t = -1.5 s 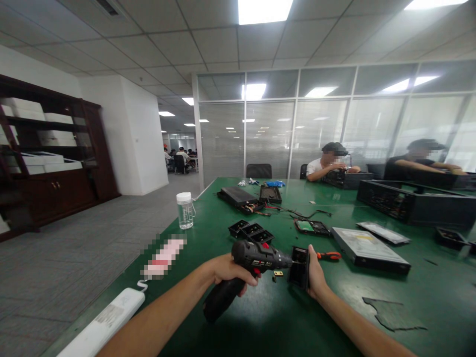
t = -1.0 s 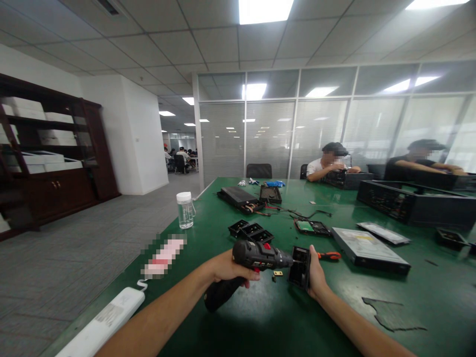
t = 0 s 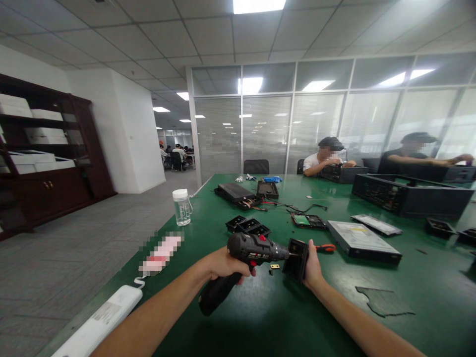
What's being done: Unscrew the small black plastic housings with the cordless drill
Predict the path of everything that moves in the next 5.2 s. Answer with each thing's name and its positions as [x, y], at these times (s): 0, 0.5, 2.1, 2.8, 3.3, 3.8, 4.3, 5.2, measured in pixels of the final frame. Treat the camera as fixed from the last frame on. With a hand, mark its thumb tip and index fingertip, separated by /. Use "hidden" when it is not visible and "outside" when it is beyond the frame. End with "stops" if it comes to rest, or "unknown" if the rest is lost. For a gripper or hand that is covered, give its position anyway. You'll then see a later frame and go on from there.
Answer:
left hand: [250, 277]/[257, 275] [252, 279]/[257, 277] [248, 285]/[251, 283] [246, 281]/[250, 281] stops

